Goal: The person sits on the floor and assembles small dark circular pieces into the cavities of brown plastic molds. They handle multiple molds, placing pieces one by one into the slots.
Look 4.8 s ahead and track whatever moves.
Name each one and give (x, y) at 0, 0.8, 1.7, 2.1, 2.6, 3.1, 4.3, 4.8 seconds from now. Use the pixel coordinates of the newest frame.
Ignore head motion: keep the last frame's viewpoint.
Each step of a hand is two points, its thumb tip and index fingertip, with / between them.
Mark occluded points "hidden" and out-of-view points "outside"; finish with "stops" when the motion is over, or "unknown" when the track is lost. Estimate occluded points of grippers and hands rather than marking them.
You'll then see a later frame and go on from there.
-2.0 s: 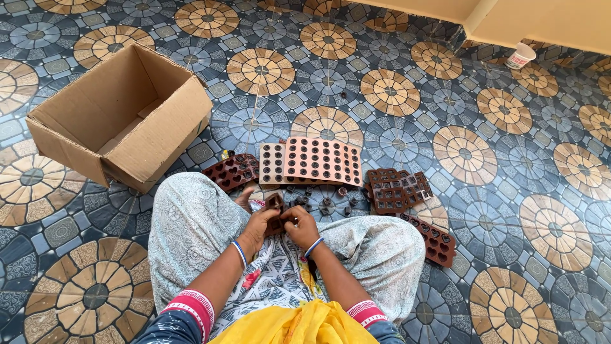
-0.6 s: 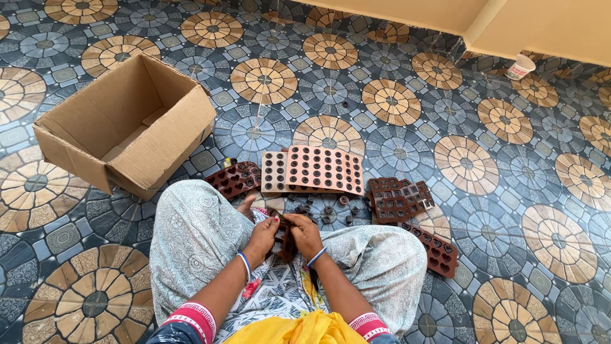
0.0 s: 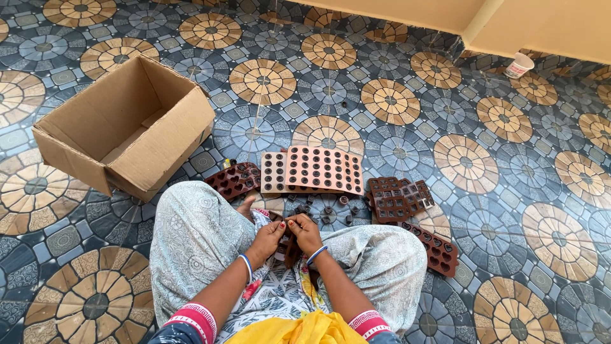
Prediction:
brown mold with square cavities: (287, 243) (287, 239) (280, 233) (284, 231) (280, 232) (279, 230) (276, 233) (281, 234)
left hand: (284, 226)/(291, 226) (279, 221)/(286, 225) (279, 220)/(277, 219) (280, 223)/(276, 216) (277, 222)/(275, 216) (278, 218)/(273, 214) (276, 221)/(278, 213) (275, 230)/(278, 222)
right hand: (289, 223)/(287, 221) (297, 217)/(300, 211) (290, 230)/(285, 223) (293, 222)/(293, 217) (292, 224)/(290, 216) stops

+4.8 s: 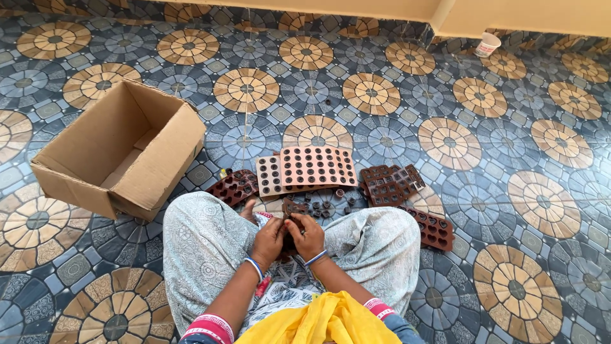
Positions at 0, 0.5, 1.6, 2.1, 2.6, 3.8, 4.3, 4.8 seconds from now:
brown mold with square cavities: (289, 232) (286, 236) (280, 232) (279, 229) (277, 231) (281, 233) (283, 247) (284, 247)
left hand: (283, 229)/(285, 221) (282, 235)/(285, 230) (280, 227)/(285, 219) (273, 216)/(273, 205) (279, 222)/(280, 213) (273, 212)/(276, 209) (287, 233)/(287, 229) (287, 235)/(288, 230)
right hand: (290, 223)/(294, 216) (294, 226)/(293, 221) (288, 236)/(293, 222) (307, 218)/(316, 205) (294, 227)/(297, 212) (310, 219)/(308, 212) (288, 232)/(289, 220) (294, 227)/(292, 220)

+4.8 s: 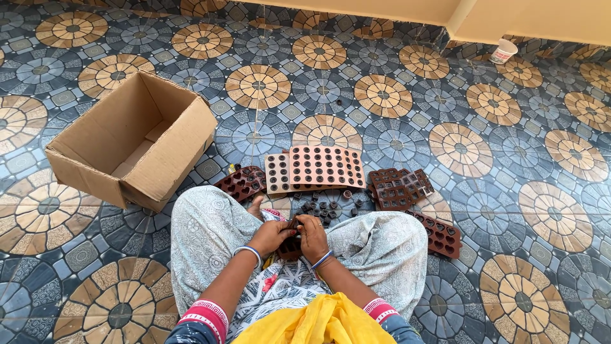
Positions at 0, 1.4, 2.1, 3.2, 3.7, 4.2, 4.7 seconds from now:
brown mold with square cavities: (289, 244) (288, 232) (286, 238) (285, 238) (285, 232) stops
left hand: (293, 233)/(294, 227) (284, 217)/(287, 210) (288, 224)/(289, 220) (287, 226)/(287, 218) (275, 207)/(276, 201) (279, 214)/(284, 210) (275, 209)/(280, 204)
right hand: (301, 225)/(299, 217) (308, 220)/(312, 206) (302, 229)/(299, 224) (298, 228)/(297, 222) (298, 224)/(293, 220) (297, 226)/(290, 223) (320, 212)/(320, 196)

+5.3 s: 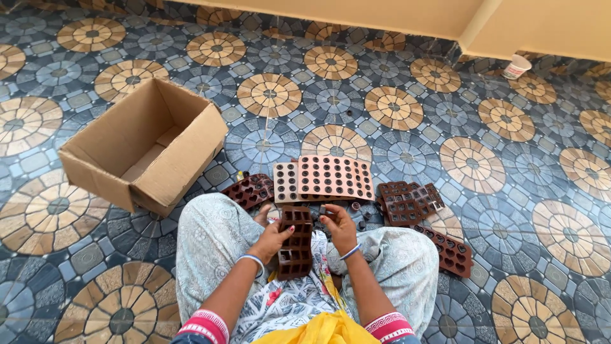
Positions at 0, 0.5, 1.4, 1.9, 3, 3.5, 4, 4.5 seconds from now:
small dark round piece: (323, 210) (296, 219) hidden hidden hidden hidden hidden hidden
right hand: (323, 217)/(325, 205) (296, 226)/(298, 218) (339, 204)/(334, 195) (333, 225)/(336, 220) (304, 226)/(311, 221) (306, 221)/(306, 217) (303, 224)/(309, 223) (330, 226)/(333, 219)

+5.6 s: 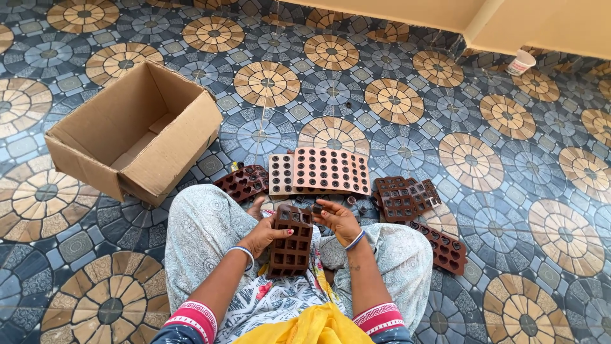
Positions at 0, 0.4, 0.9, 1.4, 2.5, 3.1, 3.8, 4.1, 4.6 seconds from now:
small dark round piece: (316, 209) (308, 216) (307, 218) hidden hidden hidden hidden hidden hidden
left hand: (293, 233)/(293, 221) (289, 232)/(291, 224) (289, 231)/(291, 224) (288, 232)/(292, 222) (275, 207)/(280, 205) (276, 205)/(289, 209) (277, 208)/(277, 202) (290, 227)/(287, 211) (286, 233)/(284, 208)
right hand: (323, 213)/(318, 202) (312, 224)/(311, 215) (308, 222)/(307, 217) (308, 218)/(310, 209) (322, 219)/(324, 212) (296, 220)/(297, 209) (285, 221)/(289, 220) (290, 217)/(293, 218) (322, 229)/(321, 220)

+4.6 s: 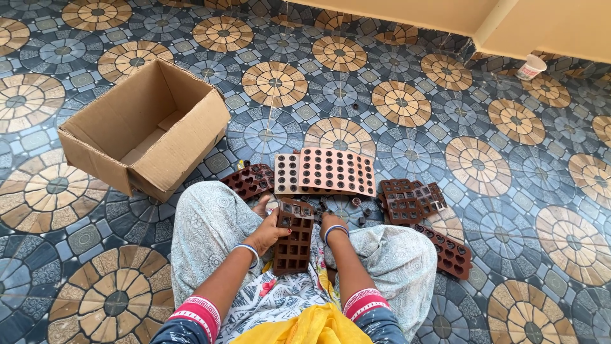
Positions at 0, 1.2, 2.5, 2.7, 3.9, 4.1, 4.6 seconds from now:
right hand: (327, 228)/(325, 220) (302, 225)/(302, 218) (324, 228)/(329, 217) (325, 230)/(326, 225) (306, 227)/(304, 218) (307, 222)/(307, 215) (307, 213)/(305, 212)

